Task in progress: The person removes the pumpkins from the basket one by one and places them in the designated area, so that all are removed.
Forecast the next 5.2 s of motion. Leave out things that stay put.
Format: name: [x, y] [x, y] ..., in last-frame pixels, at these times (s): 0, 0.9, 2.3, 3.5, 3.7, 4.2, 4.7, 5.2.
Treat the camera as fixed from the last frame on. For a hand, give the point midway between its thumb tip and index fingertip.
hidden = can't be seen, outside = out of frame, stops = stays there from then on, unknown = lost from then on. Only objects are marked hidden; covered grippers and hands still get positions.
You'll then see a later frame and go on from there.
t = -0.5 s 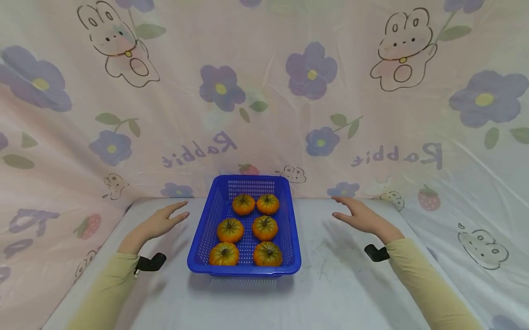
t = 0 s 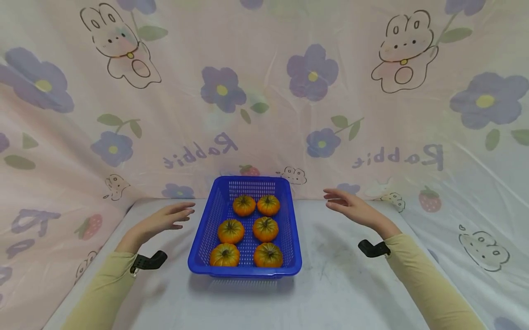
left hand: [192, 209] [202, 214] [206, 220] stops
right hand: [329, 199] [306, 190] [273, 188] [271, 183] [272, 183] [270, 186] [268, 197] [266, 205]

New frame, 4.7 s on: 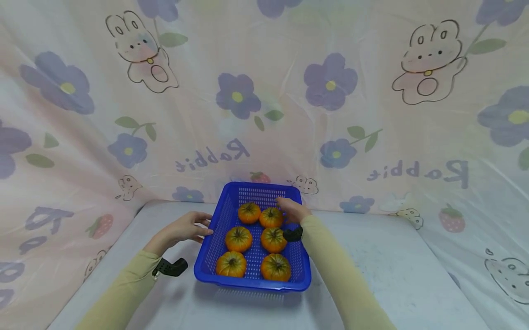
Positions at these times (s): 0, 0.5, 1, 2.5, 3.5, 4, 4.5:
small orange pumpkin: [271, 218] [269, 219] [268, 220] [267, 216] [291, 202] [321, 206] [329, 221]
right hand: [278, 205] [276, 214] [275, 215] [271, 209] [300, 196] [333, 202] [340, 217]

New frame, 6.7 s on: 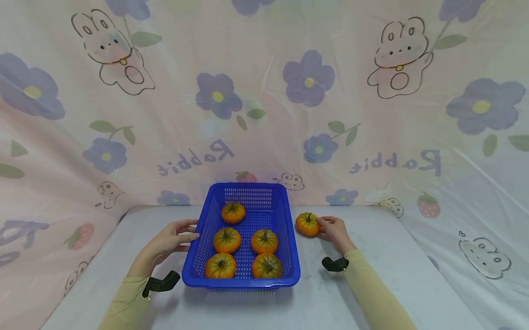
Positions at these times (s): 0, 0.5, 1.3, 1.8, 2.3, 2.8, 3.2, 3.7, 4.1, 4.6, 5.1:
right hand: [322, 221] [328, 215] [317, 186] [295, 185] [279, 194] [267, 207] [259, 216] [256, 223] [256, 225] [256, 229] [260, 234]

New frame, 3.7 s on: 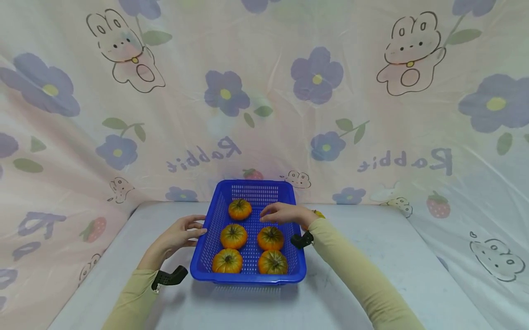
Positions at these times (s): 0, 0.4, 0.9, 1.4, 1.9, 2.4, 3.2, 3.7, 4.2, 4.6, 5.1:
small orange pumpkin: [270, 239] [270, 239] [270, 239] [270, 239] [269, 240] [268, 239] [267, 234] [268, 223] [283, 210] [305, 202] [332, 204]
right hand: [263, 220] [262, 223] [263, 226] [266, 231] [267, 234] [267, 235] [266, 228] [270, 217] [288, 205] [313, 197] [342, 200]

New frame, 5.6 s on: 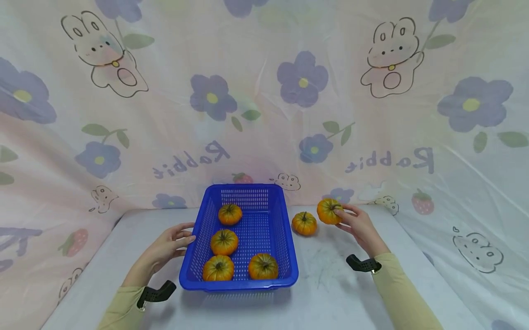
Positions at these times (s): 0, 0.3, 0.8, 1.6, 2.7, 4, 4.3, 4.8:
small orange pumpkin: [330, 211] [330, 215] [332, 222] [330, 222] stops
right hand: [342, 208] [343, 212] [344, 220] [343, 220] [341, 221] [350, 204] [337, 197] [303, 197]

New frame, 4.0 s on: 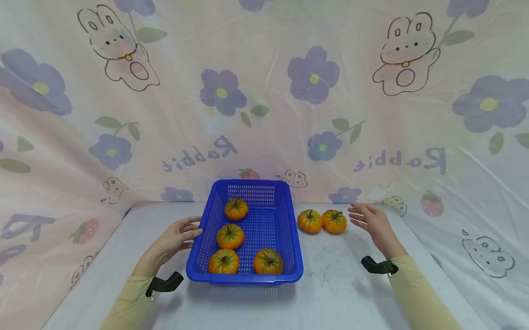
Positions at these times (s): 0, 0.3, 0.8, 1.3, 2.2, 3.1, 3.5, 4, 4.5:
right hand: [358, 204] [345, 196] [310, 195] [280, 208] [258, 226] [255, 243] [256, 246] [256, 250] [260, 254]

